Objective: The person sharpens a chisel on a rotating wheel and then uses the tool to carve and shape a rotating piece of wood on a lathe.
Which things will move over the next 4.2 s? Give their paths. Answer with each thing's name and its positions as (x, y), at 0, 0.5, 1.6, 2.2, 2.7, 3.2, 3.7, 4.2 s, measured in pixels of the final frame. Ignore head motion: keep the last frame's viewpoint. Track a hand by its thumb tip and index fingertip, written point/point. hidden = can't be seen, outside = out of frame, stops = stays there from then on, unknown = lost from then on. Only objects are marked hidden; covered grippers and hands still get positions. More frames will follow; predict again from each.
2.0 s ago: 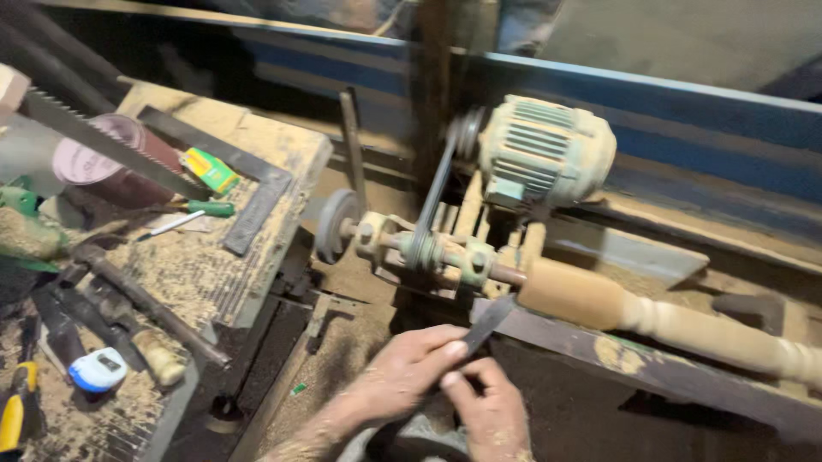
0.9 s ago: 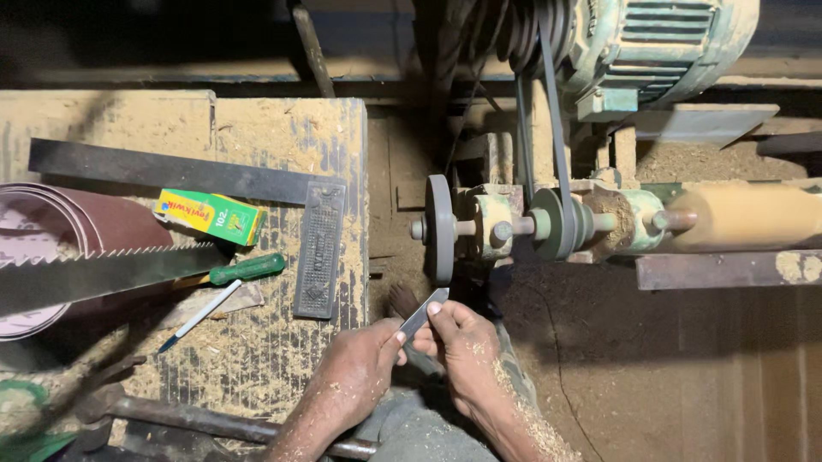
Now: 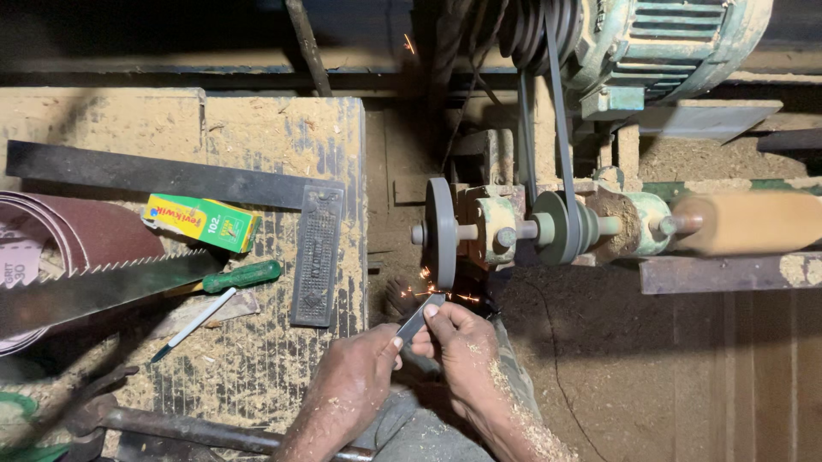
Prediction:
flat steel chisel: (397, 340) (402, 343) (402, 341) (405, 338) (411, 336) (462, 362) (502, 401) (637, 347)
left hand: (396, 344)/(405, 338) (400, 344)/(410, 339) (397, 376)/(399, 316) (405, 373)/(400, 314) (412, 371)/(408, 312) (449, 382)/(455, 339) (512, 407)/(517, 367) (636, 315)/(645, 313)
right hand: (431, 310)/(416, 314) (434, 311)/(420, 315) (430, 318)/(412, 320) (430, 310)/(413, 316) (436, 312)/(421, 318) (492, 357)/(478, 343) (602, 405)/(605, 354) (643, 374)/(612, 365)

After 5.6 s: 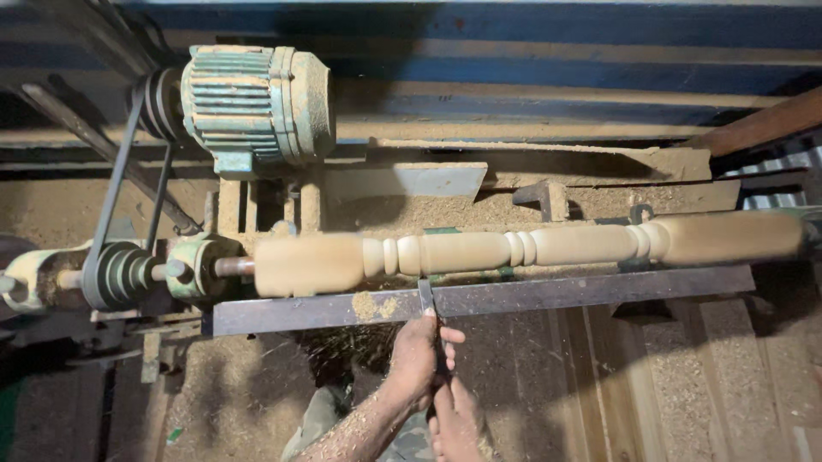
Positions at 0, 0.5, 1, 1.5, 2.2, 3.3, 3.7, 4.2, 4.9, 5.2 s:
flat steel chisel: (438, 349) (441, 344) (430, 348) (451, 343) (445, 343) (434, 348) (449, 341) (481, 344) (435, 349) (432, 351)
left hand: (427, 313)/(446, 330) (426, 308)/(450, 323) (429, 310)/(443, 327) (432, 308)/(451, 322) (427, 307)/(455, 328) (435, 307)/(452, 341) (439, 304)/(465, 332) (448, 298)/(477, 313) (436, 308)/(451, 328) (437, 309)/(449, 328)
right hand: (442, 379)/(430, 390) (451, 372)/(439, 382) (426, 381)/(420, 377) (466, 373)/(456, 372) (453, 370)/(442, 371) (428, 378)/(417, 373) (454, 370)/(437, 375) (488, 352)/(483, 370) (428, 377)/(415, 388) (425, 375)/(406, 381)

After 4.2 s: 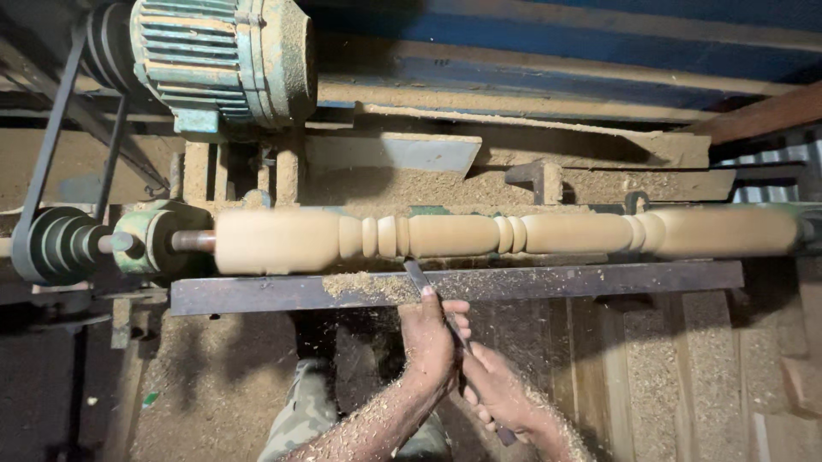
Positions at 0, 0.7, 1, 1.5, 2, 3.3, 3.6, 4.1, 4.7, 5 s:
flat steel chisel: (456, 340) (408, 342) (404, 344) (405, 340) (417, 337) (408, 340) (406, 341) (401, 339) (408, 340) (410, 339)
left hand: (424, 290)/(455, 308) (411, 300)/(426, 322) (412, 301)/(424, 321) (412, 296)/(425, 318) (415, 288)/(433, 328) (385, 297)/(410, 316) (385, 294)/(415, 320) (388, 291)/(410, 307) stops
right hand: (462, 350)/(456, 367) (399, 370)/(385, 380) (394, 369)/(375, 374) (395, 366)/(377, 370) (413, 365)/(400, 376) (416, 361)/(408, 387) (410, 359)/(400, 385) (401, 368)/(390, 386) (417, 364)/(407, 384) (418, 364)/(408, 385)

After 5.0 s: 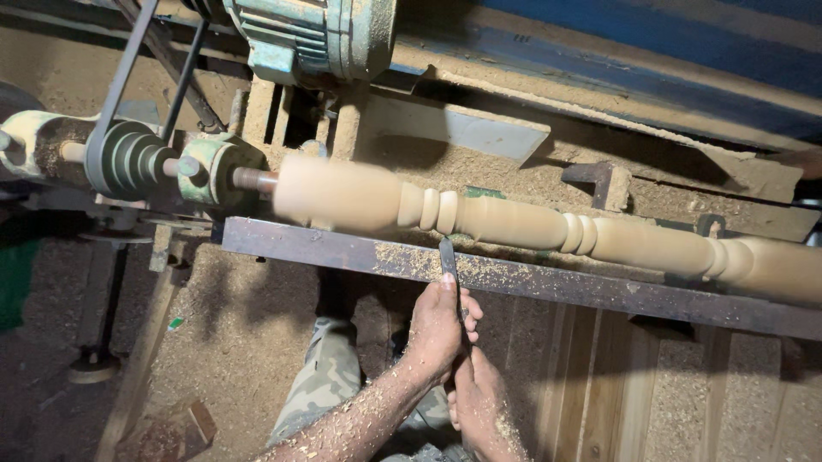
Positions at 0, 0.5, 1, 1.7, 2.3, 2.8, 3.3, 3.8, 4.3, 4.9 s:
flat steel chisel: (460, 325) (462, 325) (460, 324) (457, 327) (446, 323) (445, 327) (462, 331) (484, 328) (477, 330) (470, 327)
left hand: (446, 276)/(465, 294) (447, 276)/(467, 294) (447, 276)/(467, 295) (451, 273)/(473, 307) (447, 270)/(467, 297) (457, 282)/(472, 307) (469, 280)/(485, 303) (471, 276)/(501, 307) (457, 284)/(472, 298) (454, 279)/(471, 300)
right hand: (464, 352)/(449, 370) (464, 352)/(449, 371) (463, 354)/(446, 367) (459, 346)/(443, 367) (439, 340)/(423, 347) (431, 342)/(414, 342) (451, 356)/(435, 360) (483, 346)/(465, 359) (481, 345)/(461, 362) (472, 342)/(456, 361)

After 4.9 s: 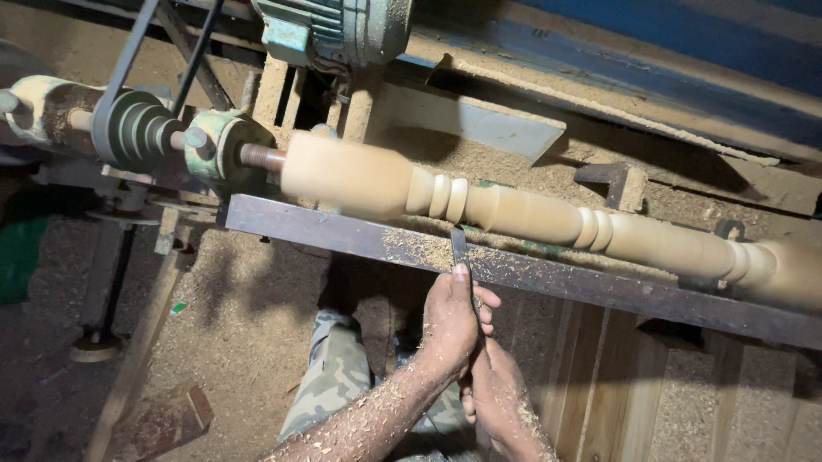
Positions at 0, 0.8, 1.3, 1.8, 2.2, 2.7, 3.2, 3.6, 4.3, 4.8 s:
flat steel chisel: (474, 318) (466, 322) (464, 328) (472, 335) (473, 349) (475, 349) (506, 350) (478, 341) (480, 339) (515, 341)
left hand: (459, 268)/(477, 290) (455, 268)/(473, 294) (462, 275)/(477, 298) (477, 283)/(491, 306) (482, 293)/(495, 313) (488, 293)/(497, 335) (499, 288)/(509, 305) (496, 289)/(503, 318) (494, 285)/(505, 309) (503, 279)/(523, 314)
right hand: (476, 334)/(457, 353) (467, 336)/(445, 354) (467, 344)/(437, 354) (472, 355)/(441, 360) (470, 370)/(448, 379) (462, 370)/(445, 365) (509, 362)/(488, 370) (464, 360)/(450, 366) (472, 360)/(452, 366) (521, 348)/(502, 371)

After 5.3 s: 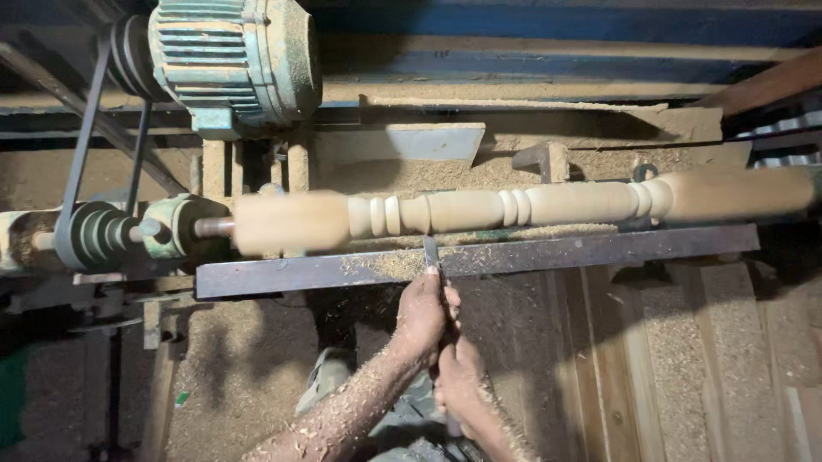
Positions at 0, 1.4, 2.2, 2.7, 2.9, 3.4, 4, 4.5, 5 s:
flat steel chisel: (446, 321) (448, 323) (464, 329) (452, 328) (456, 325) (459, 320) (462, 323) (443, 326) (528, 324)
left hand: (429, 271)/(449, 292) (425, 267)/(453, 291) (457, 270)/(479, 302) (448, 271)/(468, 301) (446, 266)/(466, 297) (441, 264)/(465, 293) (447, 264)/(470, 293) (439, 265)/(459, 289) (517, 276)/(545, 300)
right hand: (446, 335)/(437, 355) (449, 330)/(442, 350) (464, 346)/(457, 358) (452, 342)/(438, 360) (454, 336)/(442, 354) (459, 330)/(448, 355) (460, 329)/(451, 352) (443, 333)/(429, 354) (522, 353)/(528, 350)

